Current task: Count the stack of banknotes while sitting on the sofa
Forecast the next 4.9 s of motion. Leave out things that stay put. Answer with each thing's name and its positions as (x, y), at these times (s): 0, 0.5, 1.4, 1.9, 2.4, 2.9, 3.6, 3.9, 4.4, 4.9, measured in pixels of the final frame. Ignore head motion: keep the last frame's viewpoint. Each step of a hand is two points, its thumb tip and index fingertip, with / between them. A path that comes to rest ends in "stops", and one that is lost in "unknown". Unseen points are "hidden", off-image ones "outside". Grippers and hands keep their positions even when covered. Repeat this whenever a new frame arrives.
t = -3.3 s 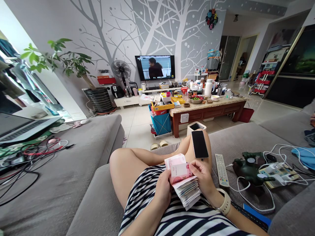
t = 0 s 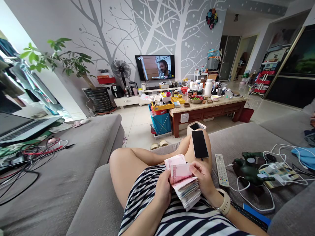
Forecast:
left hand: (174, 170)/(177, 172) (176, 170)/(180, 168) (174, 170)/(177, 171) (174, 170)/(177, 171) (177, 169)/(179, 166) (174, 168)/(178, 165) (175, 171)/(178, 169) (175, 171)/(178, 168) (174, 171)/(178, 170) (176, 168)/(179, 166)

